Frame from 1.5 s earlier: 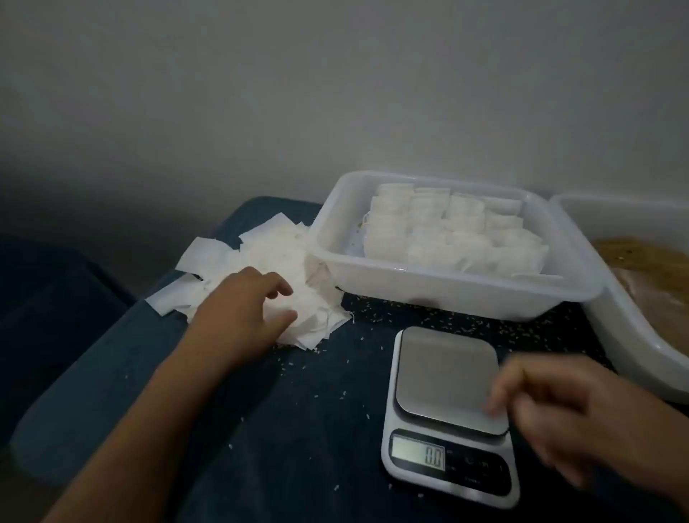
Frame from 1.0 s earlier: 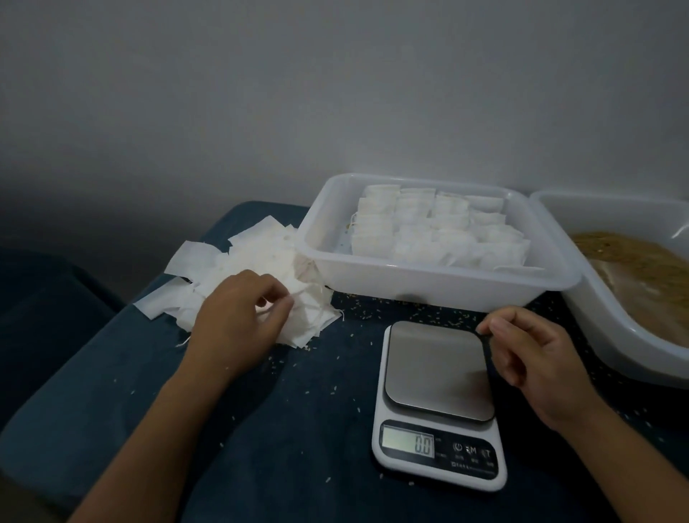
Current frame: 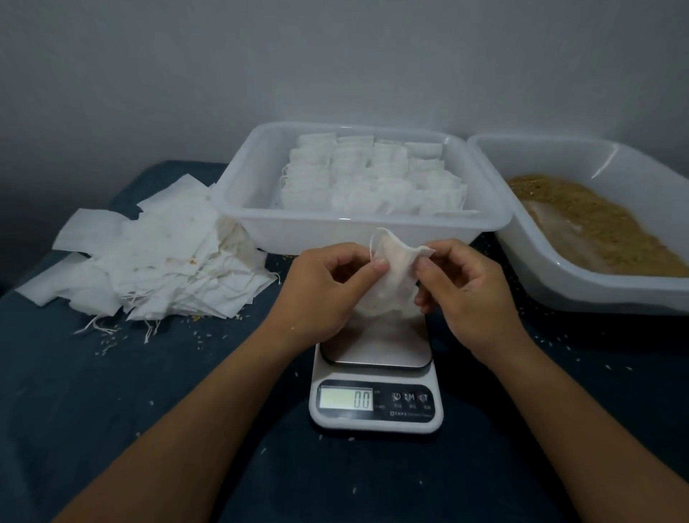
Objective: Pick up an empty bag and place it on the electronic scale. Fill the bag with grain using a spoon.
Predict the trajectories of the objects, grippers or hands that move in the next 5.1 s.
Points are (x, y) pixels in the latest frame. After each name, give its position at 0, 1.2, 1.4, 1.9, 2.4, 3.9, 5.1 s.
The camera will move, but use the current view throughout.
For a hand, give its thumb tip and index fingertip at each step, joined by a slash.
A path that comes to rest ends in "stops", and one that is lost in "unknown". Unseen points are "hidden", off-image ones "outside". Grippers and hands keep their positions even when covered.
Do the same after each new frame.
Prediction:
white drawstring filter bag: (390, 275) (394, 286) (400, 280) (412, 265) (404, 259) (402, 253) (410, 256)
clear plastic scoop: (564, 235) (564, 235) (564, 235) (564, 235) (564, 235) (567, 223) (628, 245)
left hand: (383, 263)/(386, 275) (387, 270)/(382, 274) (392, 276)/(389, 252) (411, 265)/(418, 248) (408, 274)/(423, 262) (431, 264)/(407, 254) (434, 268)/(421, 262)
right hand: (414, 258)/(413, 256) (407, 280)/(411, 262) (417, 272)/(424, 266) (423, 271)/(432, 271) (421, 274)/(409, 248) (567, 248)/(592, 256) (662, 245)/(674, 243)

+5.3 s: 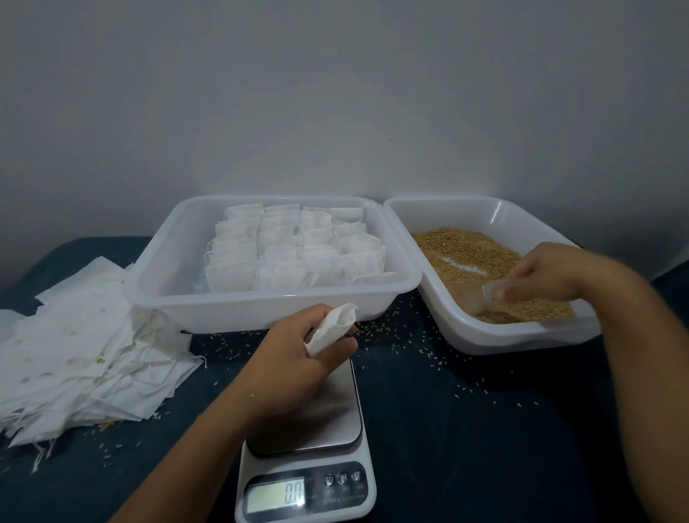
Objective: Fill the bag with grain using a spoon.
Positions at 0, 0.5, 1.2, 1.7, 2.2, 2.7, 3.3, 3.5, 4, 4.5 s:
white drawstring filter bag: (331, 329) (309, 324) (279, 319) (293, 332) (294, 338) (294, 337) (293, 331) stops
clear plastic scoop: (481, 294) (473, 248) (364, 305) (358, 316) (340, 315) (321, 301) (315, 289) (331, 283) (507, 285) (476, 284)
left hand: (352, 340)/(346, 335) (332, 331)/(325, 322) (298, 318)/(287, 325) (304, 340)/(298, 325) (318, 346)/(315, 326) (317, 344)/(316, 330) (317, 340)/(302, 342) (315, 338)/(303, 339) (319, 337)/(312, 332) (318, 337)/(310, 332)
right hand: (496, 298)/(500, 293) (489, 264)/(506, 281) (421, 318)/(411, 305) (410, 321)/(406, 311) (383, 298)/(385, 290) (359, 275)/(370, 268) (353, 264)/(353, 241) (379, 251)/(376, 227) (540, 279)/(564, 279) (489, 285)/(516, 285)

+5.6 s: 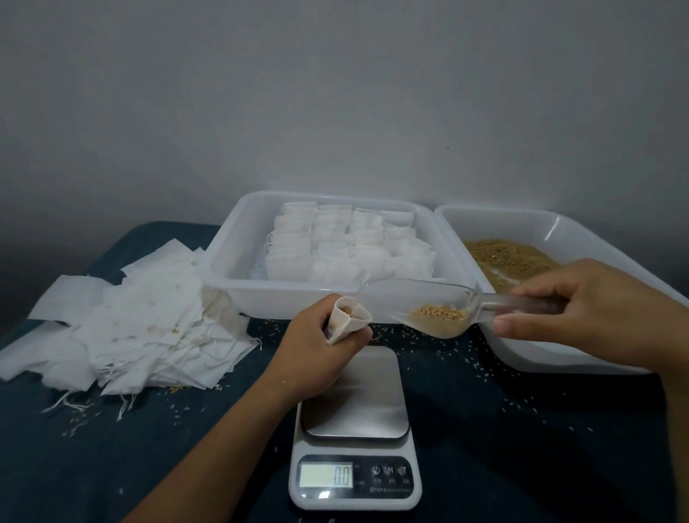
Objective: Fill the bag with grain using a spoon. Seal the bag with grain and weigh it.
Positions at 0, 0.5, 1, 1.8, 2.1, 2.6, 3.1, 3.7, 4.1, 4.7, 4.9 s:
white drawstring filter bag: (347, 320) (350, 328) (346, 323) (342, 312) (336, 309) (341, 316) (344, 306) (351, 299) (363, 305) (364, 293) (365, 289)
clear plastic scoop: (441, 305) (423, 301) (424, 297) (518, 234) (514, 289) (514, 299) stops
left hand: (366, 329)/(362, 327) (372, 336)/(362, 335) (369, 331)/(365, 322) (369, 321)/(361, 317) (363, 320)/(368, 307) (371, 331)/(372, 325) (351, 289)/(362, 286) (327, 278)/(336, 303) (350, 293)/(361, 290) (371, 322)/(364, 302) (369, 318)/(365, 303)
right hand: (498, 325)/(493, 322) (469, 302)/(472, 287) (479, 294)/(473, 280) (554, 256)/(550, 265) (527, 295)/(541, 312) (368, 310)/(349, 276) (355, 275)/(362, 279) (360, 308)/(359, 263) (369, 297)/(376, 299) (378, 293)/(385, 302) (392, 278)/(393, 257)

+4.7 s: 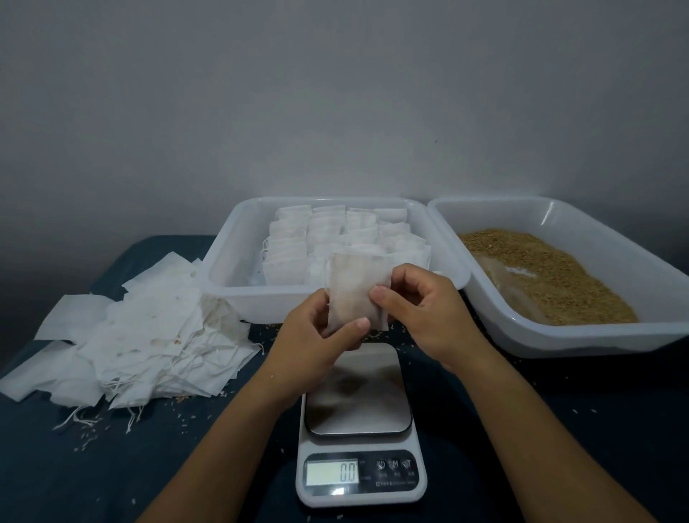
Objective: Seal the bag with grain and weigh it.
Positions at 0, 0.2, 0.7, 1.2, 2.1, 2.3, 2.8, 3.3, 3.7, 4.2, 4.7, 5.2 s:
white drawstring filter bag: (358, 291) (358, 287) (415, 247) (476, 229) (493, 229) (491, 229) (491, 229) (474, 241) (386, 271) (349, 317) (359, 372) (360, 369)
left hand: (367, 319)/(360, 300) (364, 315)/(361, 300) (406, 267)/(411, 259) (481, 241)/(470, 227) (491, 239)/(486, 227) (489, 241)/(485, 229) (491, 240)/(486, 230) (482, 272)/(473, 257) (406, 298)/(399, 277) (343, 317)/(342, 311) (334, 355)/(334, 337) (304, 330)/(303, 321)
right hand: (371, 290)/(379, 298) (384, 274)/(383, 253) (425, 218)/(421, 203) (494, 216)/(492, 216) (510, 221)/(508, 223) (510, 221)/(506, 223) (511, 221)/(506, 225) (485, 204)/(483, 198) (424, 241)/(409, 214) (370, 301)/(376, 313) (375, 352)/(379, 357) (395, 323)/(394, 329)

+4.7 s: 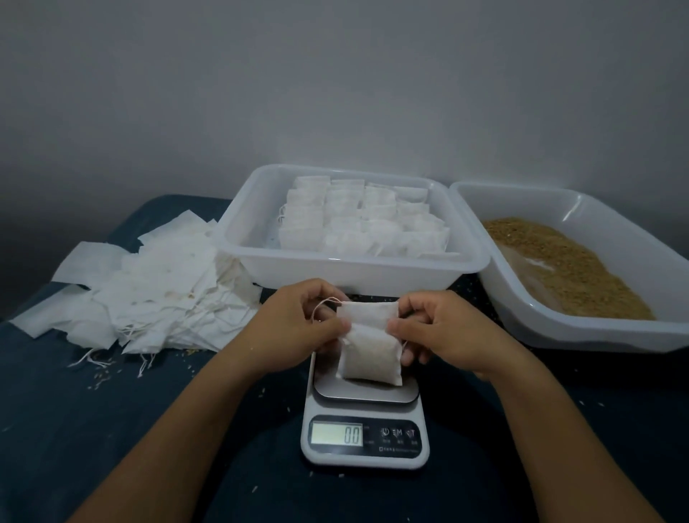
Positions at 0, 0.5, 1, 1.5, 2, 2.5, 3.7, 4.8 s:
white drawstring filter bag: (369, 343) (369, 342) (369, 342) (370, 342) (371, 316) (439, 218) (506, 212) (505, 210)
left hand: (346, 324)/(348, 306) (316, 298)/(316, 289) (310, 303)/(310, 295) (312, 296)/(312, 292) (337, 265)/(337, 250) (440, 229)/(429, 222) (515, 223)/(495, 190) (503, 228)/(487, 200)
right hand: (387, 325)/(391, 330) (408, 300)/(406, 306) (408, 300)/(407, 308) (369, 293)/(362, 303) (379, 279)/(384, 284) (472, 174)/(465, 175) (529, 204)/(534, 206) (531, 194)/(542, 196)

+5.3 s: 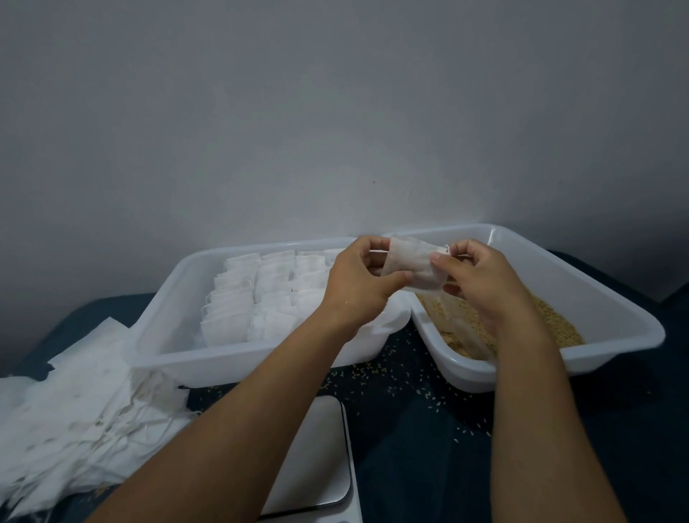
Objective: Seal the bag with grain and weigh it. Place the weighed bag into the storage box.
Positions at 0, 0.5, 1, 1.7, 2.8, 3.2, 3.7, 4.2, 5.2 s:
white drawstring filter bag: (416, 264) (402, 267) (305, 338) (278, 390) (308, 419) (308, 419) (311, 423) (217, 315) (224, 282)
left hand: (411, 275)/(395, 248) (407, 291)/(384, 261) (335, 362)/(324, 338) (256, 388)/(253, 396) (236, 395)/(234, 390) (240, 399)/(240, 395) (244, 401)/(242, 398) (244, 400)/(244, 398) (241, 393)/(248, 381)
right hand: (433, 252)/(438, 257) (421, 243)/(430, 244) (309, 330)/(307, 283) (298, 380)/(305, 385) (340, 375)/(342, 380) (335, 365)/(337, 374) (301, 398)/(305, 402) (199, 280)/(201, 287) (222, 266)/(227, 268)

